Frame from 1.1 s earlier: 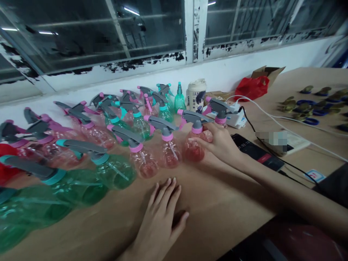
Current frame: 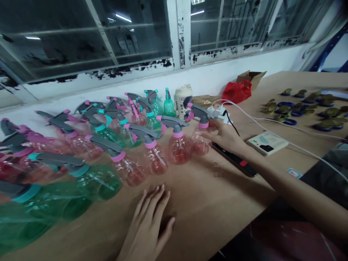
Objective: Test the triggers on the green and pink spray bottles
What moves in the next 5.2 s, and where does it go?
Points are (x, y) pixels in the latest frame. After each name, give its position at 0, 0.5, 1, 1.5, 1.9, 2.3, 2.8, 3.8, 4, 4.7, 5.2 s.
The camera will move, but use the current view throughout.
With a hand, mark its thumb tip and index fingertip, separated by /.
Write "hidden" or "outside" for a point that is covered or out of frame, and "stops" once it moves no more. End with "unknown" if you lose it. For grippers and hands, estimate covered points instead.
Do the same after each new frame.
pink spray bottle with grey trigger head: (202, 136) (215, 168) (160, 225) (149, 229) (141, 227) (141, 225) (135, 223) (130, 211) stops
left hand: (171, 217)/(170, 194) (178, 220)/(177, 195) (169, 248)/(150, 200) (166, 254)/(152, 204) (167, 257)/(153, 197) (167, 258)/(154, 197) (160, 236)/(153, 200) (154, 227)/(149, 202) (154, 227)/(148, 203) (153, 225)/(149, 204) (153, 224)/(149, 204)
right hand: (201, 133)/(205, 125) (209, 172)/(216, 158) (150, 249)/(159, 205) (128, 227)/(125, 214) (136, 207)/(142, 202) (137, 207)/(139, 205) (132, 211)/(120, 201) (122, 198)/(126, 193) (122, 198)/(125, 195) (124, 198)/(118, 188) (124, 198)/(122, 191)

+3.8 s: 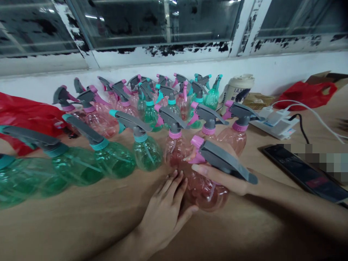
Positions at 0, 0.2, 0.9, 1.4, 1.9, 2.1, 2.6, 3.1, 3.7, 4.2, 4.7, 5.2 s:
left hand: (197, 208)/(188, 183) (198, 208)/(187, 184) (195, 206)/(187, 185) (195, 205)/(187, 185) (196, 205)/(188, 184) (196, 206)/(188, 184) (196, 205)/(188, 185) (195, 205)/(188, 184) (191, 201)/(188, 182) stops
right hand: (193, 169)/(197, 166) (194, 169)/(198, 167) (194, 170)/(188, 159) (195, 170)/(194, 162) (196, 166)/(200, 165) (196, 165)/(201, 167) (196, 170)/(199, 163) (198, 167)/(196, 160) (197, 165)/(197, 165) (198, 168)/(198, 164) (197, 170)/(192, 158) unknown

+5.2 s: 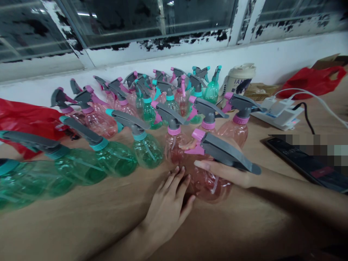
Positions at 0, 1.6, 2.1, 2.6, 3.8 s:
pink spray bottle with grey trigger head: hidden (212, 180) (224, 184) (298, 164) (266, 130)
left hand: (192, 196)/(190, 178) (191, 195)/(190, 177) (190, 194)/(189, 178) (206, 198)/(209, 183) (231, 200)/(236, 186)

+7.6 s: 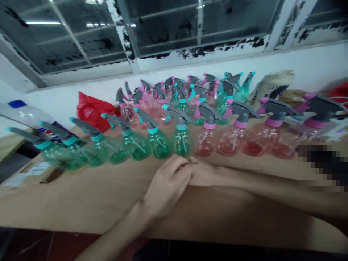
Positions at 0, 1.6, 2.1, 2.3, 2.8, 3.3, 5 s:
green spray bottle with grey trigger head: (54, 154) (0, 197) (121, 232) (195, 208) (229, 160) (222, 139) (217, 133)
left hand: (192, 171)/(200, 169) (34, 192)/(10, 184) (177, 213)/(157, 180) (219, 203)/(194, 173) (212, 179)/(206, 163) (206, 180)/(204, 168) (204, 178)/(207, 167)
right hand: (180, 175)/(177, 171) (98, 218)/(97, 210) (137, 190)/(143, 154) (181, 166)/(180, 153) (215, 147)/(205, 142) (212, 146)/(212, 149) (214, 151)/(210, 150)

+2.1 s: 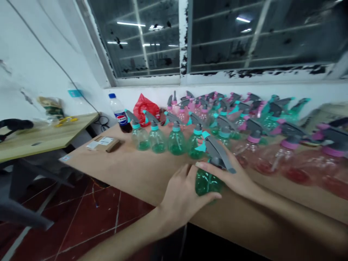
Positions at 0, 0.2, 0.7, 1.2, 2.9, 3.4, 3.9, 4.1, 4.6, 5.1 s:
green spray bottle with grey trigger head: (209, 174) (263, 176) (293, 154) (291, 136) (285, 132) (286, 132) (285, 134) (286, 132) (287, 131) (293, 128)
left hand: (222, 195)/(205, 165) (262, 203)/(236, 172) (251, 185)/(245, 170) (242, 186)/(240, 175) (240, 183)/(243, 175) (240, 184)/(243, 176) (241, 189)/(241, 176) (240, 190)/(241, 176) (238, 190)/(240, 175) (241, 189)/(241, 173)
right hand: (198, 164)/(201, 141) (236, 156)/(232, 148) (264, 153)/(254, 146) (262, 151)/(261, 153) (262, 157)/(259, 154) (260, 155)/(253, 150) (259, 154)/(251, 143) (259, 154)/(252, 141) (260, 152)/(256, 143) (263, 159)/(260, 146)

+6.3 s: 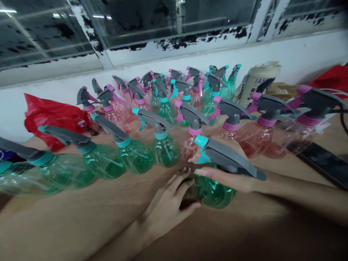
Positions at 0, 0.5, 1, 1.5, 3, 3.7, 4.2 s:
green spray bottle with grey trigger head: (215, 183) (216, 183) (216, 183) (216, 184) (173, 217) outside outside
left hand: (197, 205)/(195, 180) (197, 203)/(194, 178) (198, 204)/(194, 178) (197, 204)/(194, 179) (192, 238)/(174, 185) outside outside
right hand: (197, 174)/(200, 164) (200, 181)/(195, 154) (198, 178)/(195, 157) (196, 171)/(200, 164) (140, 223)/(143, 185) unknown

